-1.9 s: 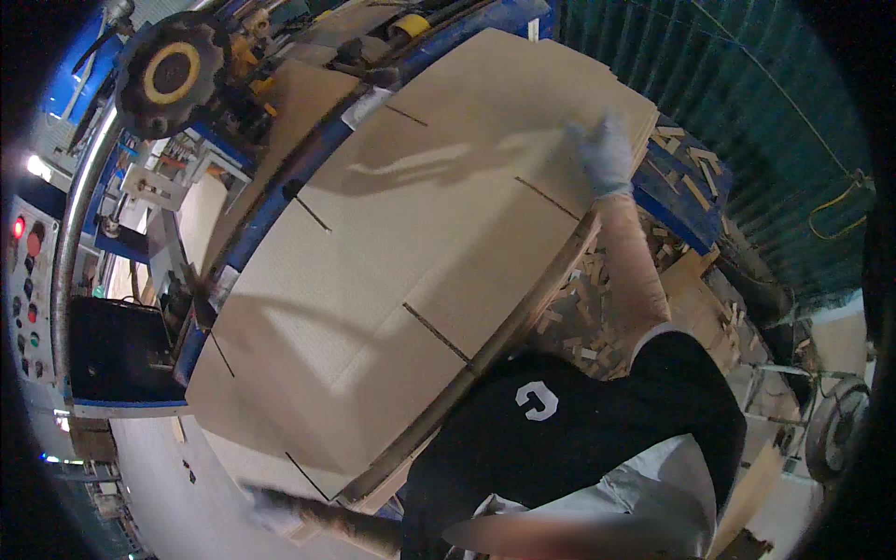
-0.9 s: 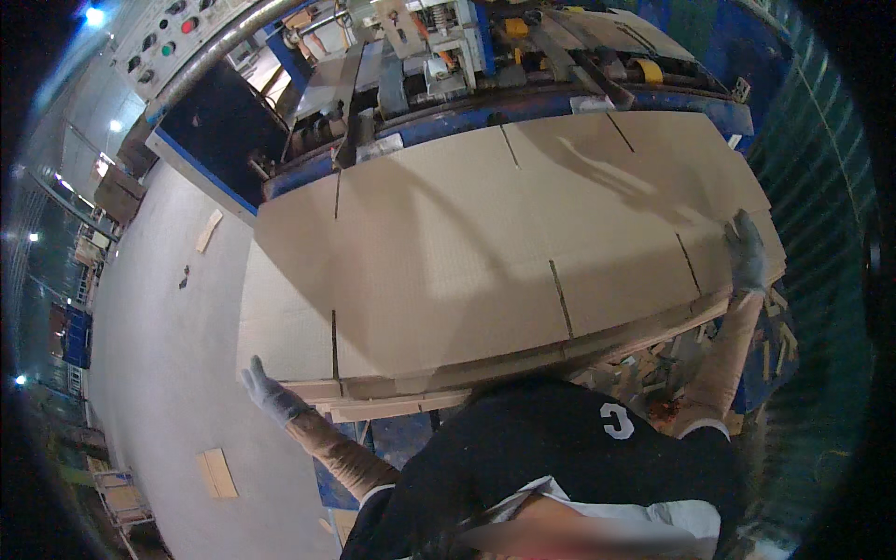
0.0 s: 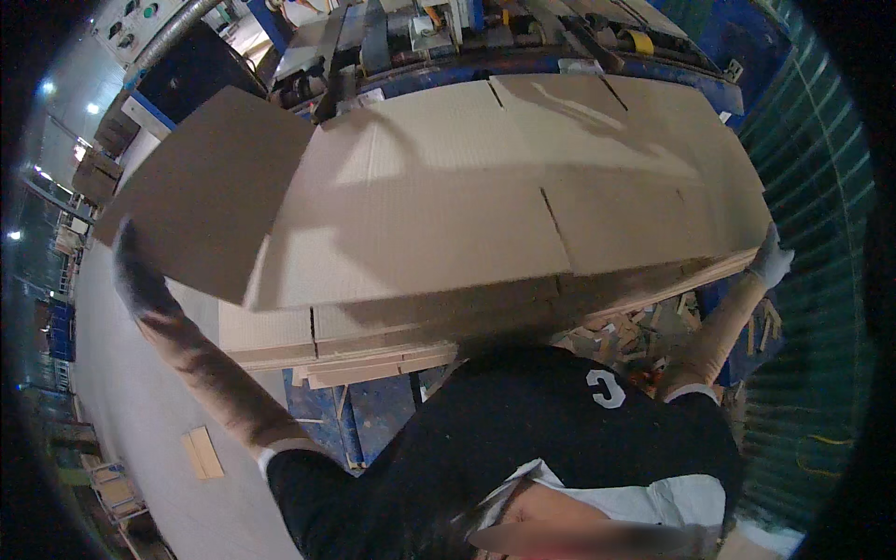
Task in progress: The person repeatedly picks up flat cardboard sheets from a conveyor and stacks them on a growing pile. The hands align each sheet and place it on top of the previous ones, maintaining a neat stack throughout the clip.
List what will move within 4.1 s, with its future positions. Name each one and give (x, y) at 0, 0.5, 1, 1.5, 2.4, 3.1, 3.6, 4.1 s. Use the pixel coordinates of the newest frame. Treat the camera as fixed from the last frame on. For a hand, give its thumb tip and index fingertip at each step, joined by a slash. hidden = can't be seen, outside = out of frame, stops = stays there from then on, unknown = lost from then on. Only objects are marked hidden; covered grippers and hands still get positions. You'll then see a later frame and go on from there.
flat slotted cardboard sheet: (455, 182) (501, 212) (506, 197) (476, 114) hidden hidden hidden hidden
flat slotted cardboard sheet: hidden hidden (278, 245) (278, 245) (519, 184) (495, 191) (500, 182) (489, 113)
left hand: (125, 228)/(133, 217) (247, 329)/(232, 305) (405, 308)/(426, 271) (388, 177)/(383, 134) (204, 325)/(197, 326) (246, 325)/(236, 309) (390, 305)/(407, 267) (386, 203)/(379, 162)
right hand: (773, 226)/(782, 242) (769, 257)/(782, 235) (631, 298)/(621, 273) (590, 173)/(594, 123) (726, 213)/(734, 206) (753, 256)/(765, 244) (604, 291)/(599, 262) (579, 196)/(584, 157)

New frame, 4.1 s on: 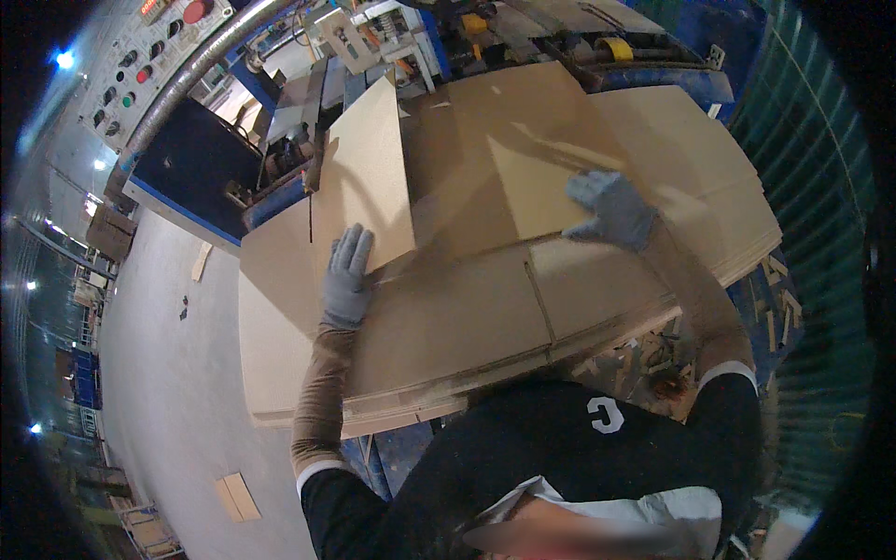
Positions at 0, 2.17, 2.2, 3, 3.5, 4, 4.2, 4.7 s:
flat slotted cardboard sheet: (483, 287) (491, 239) (489, 237) (488, 138) (464, 144) (464, 144) (464, 144) hidden
flat slotted cardboard sheet: hidden (280, 310) (280, 310) (280, 310) (280, 310) (464, 261) (471, 271) (485, 270)
left hand: (383, 268)/(370, 231) (391, 368)/(407, 331) (390, 365)/(404, 327) (337, 245)/(303, 226) (252, 370)/(241, 383) (172, 379)/(157, 362) (209, 387)/(202, 370) (351, 398)/(331, 361)
right hand: (571, 236)/(573, 192) (606, 331)/(596, 300) (604, 327)/(595, 294) (587, 180)/(603, 142) (732, 215)/(740, 214) (762, 199)/(757, 194) (774, 221)/(776, 212) (625, 363)/(621, 326)

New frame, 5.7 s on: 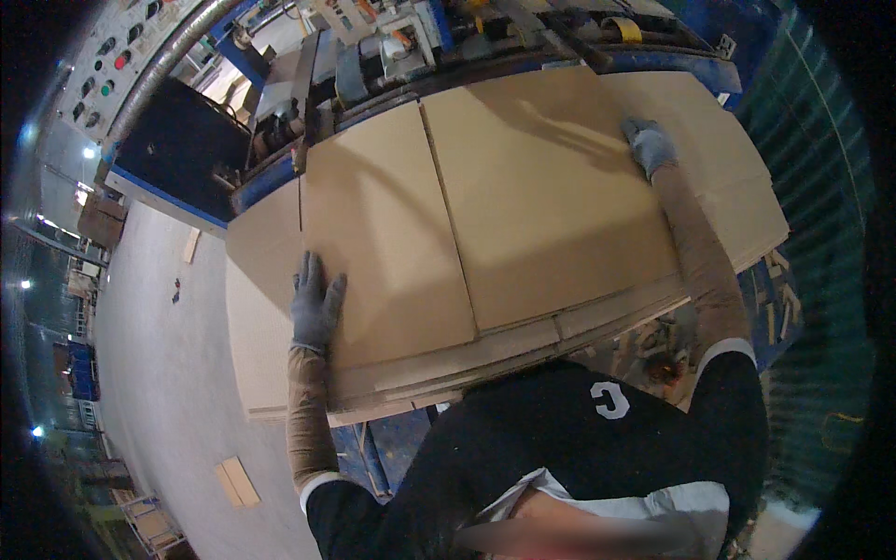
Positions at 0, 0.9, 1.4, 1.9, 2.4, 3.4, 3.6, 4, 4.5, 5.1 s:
flat slotted cardboard sheet: (476, 210) (475, 173) (443, 83) hidden hidden hidden hidden hidden hidden hidden
flat slotted cardboard sheet: (262, 301) (262, 301) (262, 301) (262, 301) (482, 224) (470, 164) (453, 118) (612, 56) hidden hidden
flat slotted cardboard sheet: hidden hidden hidden hidden hidden (488, 298) (488, 298) (488, 298) (488, 298) (486, 240)
left hand: (340, 280)/(310, 257) (366, 305)/(356, 269) (348, 187)/(320, 163) (248, 367)/(240, 387) (199, 379)/(198, 363) (375, 278)/(369, 235) (368, 201)/(356, 162) (274, 293)/(239, 293) (230, 392)/(216, 383) (234, 372)/(227, 357)
right hand: (626, 128)/(631, 127) (648, 250)/(651, 194) (613, 126)/(617, 103) (731, 236)/(737, 224) (774, 188)/(777, 177) (591, 239)/(584, 191) (557, 171)/(555, 135) (616, 390)/(613, 331) (708, 243)/(736, 234) (778, 227)/(785, 208)

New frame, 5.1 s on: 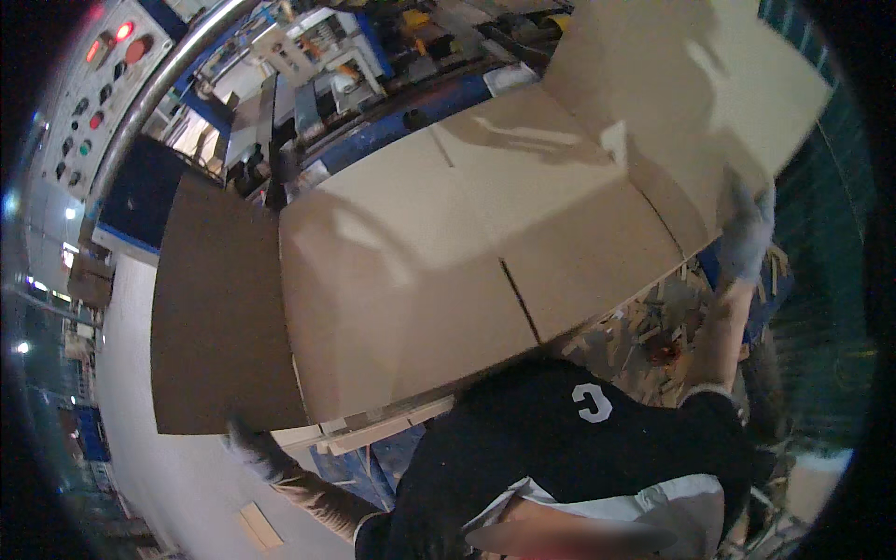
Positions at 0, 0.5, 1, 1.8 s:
flat slotted cardboard sheet: (448, 252) (448, 240) (420, 167) (464, 16)
left hand: (235, 411)/(226, 398) (386, 373)/(392, 332) (359, 272)/(339, 234) (251, 407)/(242, 419)
right hand: (740, 183)/(744, 162) (595, 312)/(577, 288) (536, 229)/(527, 184) (682, 205)/(708, 196)

